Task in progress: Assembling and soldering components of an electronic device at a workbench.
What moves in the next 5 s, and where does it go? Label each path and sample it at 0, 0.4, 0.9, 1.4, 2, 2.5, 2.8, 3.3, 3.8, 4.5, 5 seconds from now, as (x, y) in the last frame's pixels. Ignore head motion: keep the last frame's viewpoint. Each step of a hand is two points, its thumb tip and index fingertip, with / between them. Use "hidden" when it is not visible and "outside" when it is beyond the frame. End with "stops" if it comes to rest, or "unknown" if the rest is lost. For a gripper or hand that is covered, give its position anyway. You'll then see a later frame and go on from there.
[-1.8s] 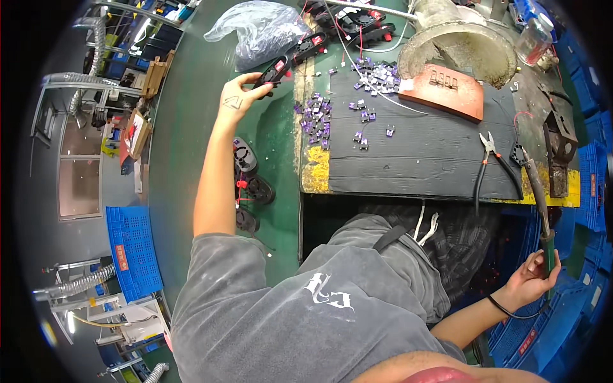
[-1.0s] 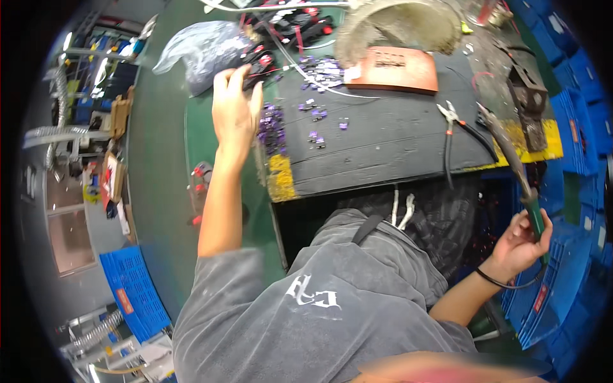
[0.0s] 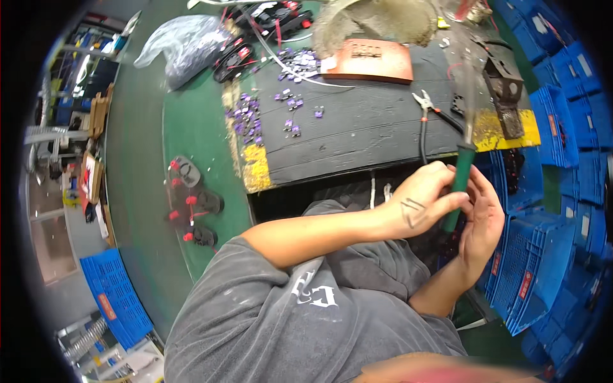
green-handled soldering iron: (466, 148) (479, 152) (497, 156) (504, 152) (526, 176) (537, 171) (533, 177) (526, 178) (523, 188) (514, 185) (502, 157)
black oval fan housing: (186, 172) (186, 172) (187, 170) (166, 157) (289, 97) (391, 76) (389, 77) (393, 83) (393, 75) (398, 75) (398, 75)
silver solder wire: (292, 72) (292, 72) (292, 72) (292, 72) (292, 72) (292, 72) (292, 72) (292, 72) (292, 72) (286, 56) (335, 45)
left hand: (463, 203)/(463, 188) (397, 231)/(404, 211) (207, 172)/(174, 157) (152, 162)/(160, 163) (263, 95)/(274, 90) (376, 69)/(379, 68) (370, 77)/(362, 59) (376, 97)/(374, 61) (385, 87)/(377, 58) (328, 94)/(329, 85) (375, 76)/(397, 64)
right hand: (483, 193)/(471, 167) (478, 179)/(484, 163) (498, 185)/(508, 166) (514, 193)/(502, 176) (543, 233)/(535, 192) (552, 222)/(544, 191) (548, 235)/(539, 203) (545, 234)/(537, 204) (545, 243)/(538, 216) (542, 234)/(532, 211) (537, 199)/(523, 177)

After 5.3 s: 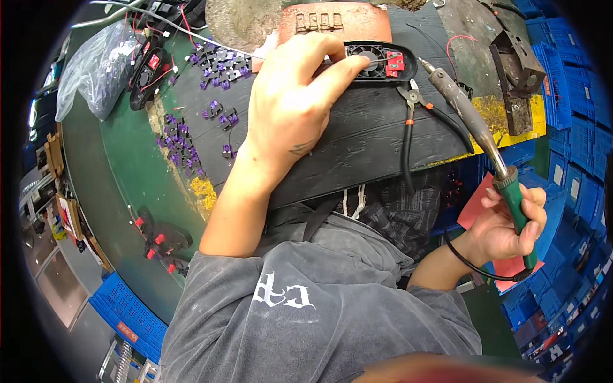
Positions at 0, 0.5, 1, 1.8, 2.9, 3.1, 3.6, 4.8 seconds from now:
green-handled soldering iron: (500, 166) (489, 151) (484, 151) (488, 152) (489, 160) (483, 162) stops
right hand: (536, 229)/(526, 199) (532, 211)/(516, 181) (528, 208)/(511, 179) (528, 210)/(511, 180) (529, 226)/(514, 191) (525, 225)/(510, 192) (524, 219)/(508, 189) (525, 225)/(509, 195)

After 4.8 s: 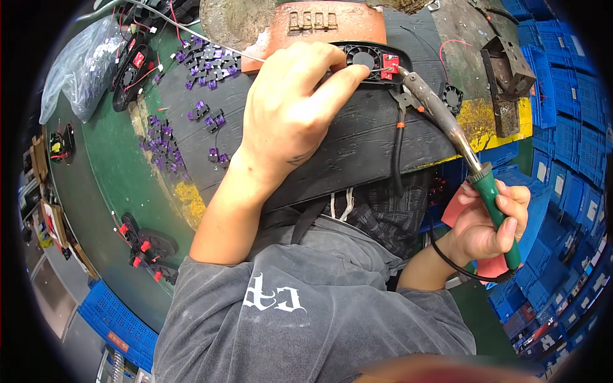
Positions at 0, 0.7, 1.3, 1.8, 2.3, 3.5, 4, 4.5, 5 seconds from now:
green-handled soldering iron: (474, 165) (475, 169) (469, 168) (472, 166) (472, 165) (473, 168) (474, 165) (480, 165) (492, 175)
silver solder wire: (245, 55) (248, 55) (250, 55) (253, 53) (253, 53) hidden (259, 52) (255, 52) (207, 116)
right hand: (514, 225)/(499, 196) (513, 230)/(499, 202) (509, 226)/(493, 197) (511, 225)/(496, 197) (512, 224)/(495, 194) (512, 228)/(496, 199) (516, 224)/(498, 195) (520, 227)/(503, 198) (524, 236)/(513, 207)

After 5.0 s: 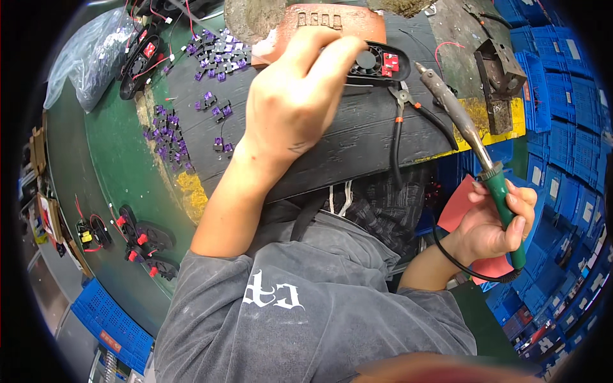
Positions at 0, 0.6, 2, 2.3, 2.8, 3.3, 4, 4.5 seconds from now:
green-handled soldering iron: (487, 165) (496, 203) (489, 195) (489, 202) (492, 206) (500, 179) (496, 197) (492, 214)
black oval fan housing: (370, 62) (361, 59) (95, 133) (97, 86) (108, 95) (107, 98) (106, 103) (106, 103)
black oval fan housing: (157, 237) (157, 237) (157, 237) (157, 237) (157, 237) (157, 237) (147, 206) (351, 68)
left hand: (343, 63)/(358, 53) (353, 79)/(342, 39) (107, 138)/(96, 128) (110, 90)/(97, 86) (116, 99)/(103, 92) (120, 220)/(114, 190) (162, 222)/(145, 176) (345, 84)/(349, 39)
right hand: (521, 221)/(508, 194) (516, 256)/(509, 230) (509, 245)/(502, 217) (506, 253)/(500, 226) (507, 254)/(501, 228) (518, 236)/(509, 204) (512, 246)/(506, 219) (508, 260)/(501, 236)

